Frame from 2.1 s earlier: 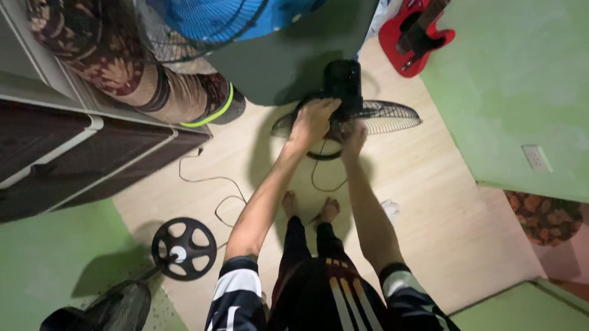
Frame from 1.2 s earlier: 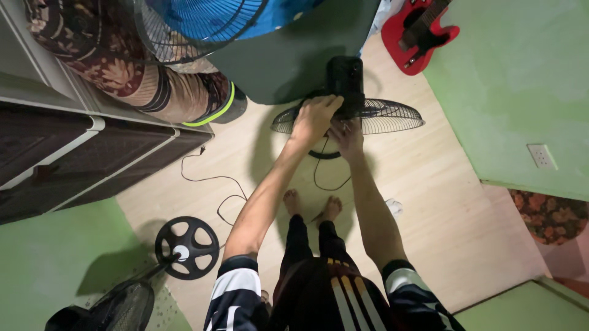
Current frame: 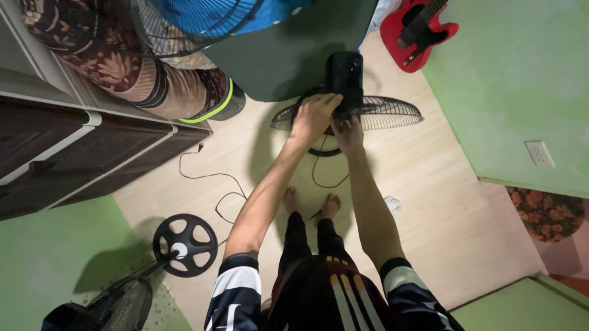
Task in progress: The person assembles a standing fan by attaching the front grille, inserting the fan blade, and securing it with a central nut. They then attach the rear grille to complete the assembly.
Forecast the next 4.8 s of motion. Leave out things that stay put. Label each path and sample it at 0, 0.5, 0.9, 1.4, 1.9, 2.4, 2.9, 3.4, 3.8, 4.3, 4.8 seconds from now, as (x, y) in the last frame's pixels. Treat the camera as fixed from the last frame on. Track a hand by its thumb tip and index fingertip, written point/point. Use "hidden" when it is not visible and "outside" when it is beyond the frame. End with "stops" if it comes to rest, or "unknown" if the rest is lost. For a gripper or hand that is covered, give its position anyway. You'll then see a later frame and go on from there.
black wire rear fan grille: (354, 112) (348, 119) (347, 119) (346, 130) (366, 100) outside outside outside outside outside outside
black plastic grille lock nut: (343, 118) (344, 135) (342, 126) (356, 162) (431, 190) (380, 61) outside outside outside outside outside
left hand: (323, 114)/(337, 95) (319, 121)/(336, 103) (315, 126)/(333, 106) (310, 123)/(329, 105) (286, 73)/(295, 65) (131, 1)/outside outside outside outside outside outside
right hand: (354, 114)/(346, 108) (347, 129)/(344, 125) (349, 120)/(344, 111) (355, 149)/(355, 149) (439, 167)/(433, 163) (385, 27)/(378, 20) outside outside outside outside outside

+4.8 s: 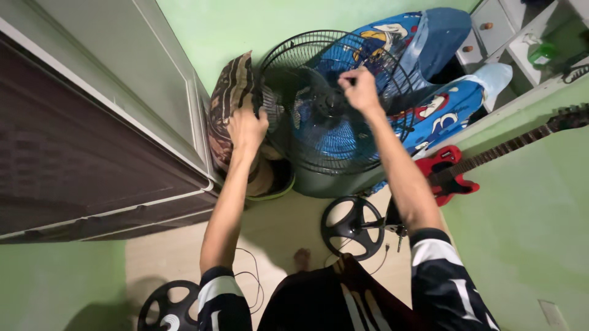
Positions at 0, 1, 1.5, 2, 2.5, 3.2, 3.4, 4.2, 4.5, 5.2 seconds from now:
black fan stand with motor and round base: (379, 224) (379, 224) (379, 224) (395, 217) (408, 219) (462, 209) (464, 207) (462, 199) (463, 220) (463, 220)
black plastic grille lock nut: (351, 82) (344, 110) hidden hidden hidden hidden hidden hidden hidden (343, 92)
left hand: (262, 109)/(248, 95) (303, 107)/(295, 96) (413, 142)/(410, 127) (410, 220)/(415, 214) (425, 228)/(430, 222) (489, 214)/(498, 211) (486, 214)/(492, 211) (483, 194)/(496, 186) (489, 192)/(496, 183) (328, 125)/(326, 115)
right hand: (343, 82)/(344, 76) (337, 117)/(338, 102) (438, 154)/(445, 142) (420, 235)/(423, 218) (442, 239)/(440, 229) (496, 224)/(502, 212) (497, 220)/(500, 209) (501, 203)/(507, 192) (480, 176)/(480, 167) (351, 103)/(335, 79)

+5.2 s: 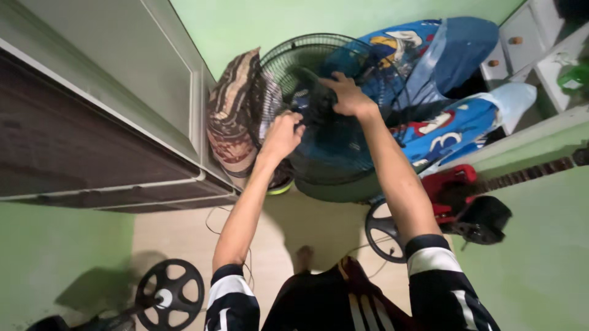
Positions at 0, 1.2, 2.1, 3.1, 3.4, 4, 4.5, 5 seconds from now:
black wire rear fan grille: (333, 106) (330, 117) (360, 101) (555, 317) (512, 310) (512, 300) (513, 283) (513, 284)
black plastic grille lock nut: (329, 95) (409, 110) (473, 127) outside outside outside outside (487, 299)
left hand: (303, 129)/(303, 119) (276, 98)/(267, 85) (272, 69)/(269, 56) (576, 289)/outside (543, 287)/(567, 297) (504, 259)/(522, 261) (492, 245)/(513, 243) (492, 245)/(514, 247)
right hand: (338, 106)/(322, 80) (399, 107)/(418, 97) (462, 122)/(467, 119) outside outside outside (588, 330)/outside (480, 294)/(490, 292)

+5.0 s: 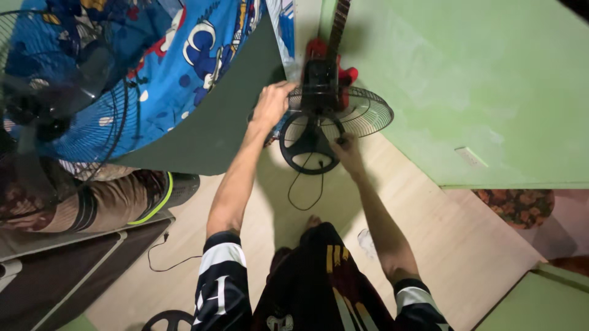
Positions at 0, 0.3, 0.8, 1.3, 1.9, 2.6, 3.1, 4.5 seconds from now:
black wire rear fan grille: (327, 114) (325, 112) (324, 106) (319, 107) (326, 111) (319, 126) stops
black plastic grille lock nut: (341, 142) (332, 140) (326, 125) (317, 130) (317, 122) (310, 115) (313, 118) (313, 121)
left hand: (283, 97)/(297, 84) (283, 98)/(295, 84) (281, 95)/(293, 82) (282, 91)/(293, 81) (277, 92)/(292, 80) (275, 93)/(284, 87) (278, 95)/(285, 90) (283, 94)/(289, 89)
right hand: (333, 143)/(341, 135) (325, 138)/(328, 138) (320, 128)/(327, 120) (315, 133)/(316, 126) (314, 124)/(321, 123) (306, 114)/(316, 116) (307, 119)/(322, 119) (302, 123)/(323, 122)

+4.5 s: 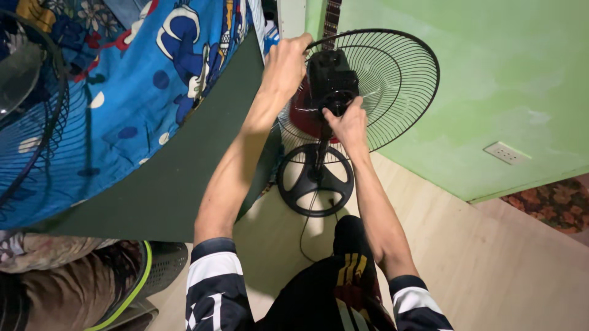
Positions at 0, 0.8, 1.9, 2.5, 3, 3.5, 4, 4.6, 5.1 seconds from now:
black wire rear fan grille: (355, 94) (359, 94) (357, 95) (353, 86) (355, 50) (359, 38) (359, 34) (356, 40) (366, 40)
black plastic grille lock nut: (338, 104) (338, 104) (335, 103) (337, 100) (342, 98) (346, 88) (350, 87) (349, 81) (347, 81)
left hand: (298, 55)/(306, 45) (299, 52)/(309, 44) (295, 52)/(308, 41) (290, 50)/(301, 35) (291, 34)/(304, 20) (297, 35)/(308, 17) (294, 28)/(307, 7) (292, 25)/(305, 10) (294, 19)/(308, 7)
right hand: (325, 109)/(351, 103) (350, 101)/(333, 106) (347, 102)/(336, 119) (326, 104)/(350, 96) (349, 90)/(340, 101) (340, 86)/(341, 99) (355, 85)/(355, 87) (362, 88)/(359, 82) (363, 74)/(354, 83)

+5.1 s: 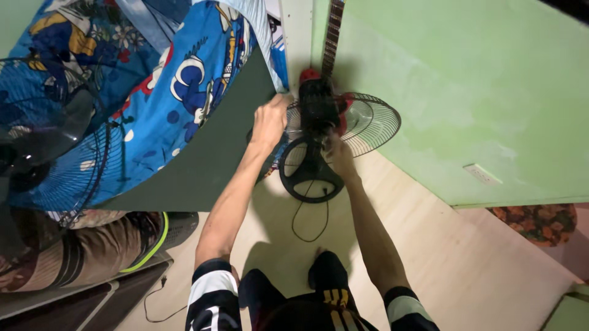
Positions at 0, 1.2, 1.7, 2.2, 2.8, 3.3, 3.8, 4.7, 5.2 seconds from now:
black wire rear fan grille: (331, 127) (334, 134) (332, 143) (325, 148) (322, 152) (326, 154) stops
black plastic grille lock nut: (324, 133) (323, 133) (319, 139) (316, 138) (315, 137) (320, 139) (318, 148) stops
left hand: (280, 106)/(291, 98) (279, 113)/(289, 104) (280, 116)/(289, 110) (284, 114)/(280, 112) (277, 126)/(284, 118) (278, 128)/(287, 119) (278, 129)/(288, 120) (283, 124)/(292, 115) (282, 126)/(293, 116)
right hand: (336, 132)/(330, 133) (318, 129)/(318, 140) (309, 137)/(311, 144) (308, 139)/(315, 156) (306, 148)/(320, 146) (309, 143)/(320, 142) (307, 161)/(310, 157) (307, 163)/(316, 160) (311, 166)/(320, 166)

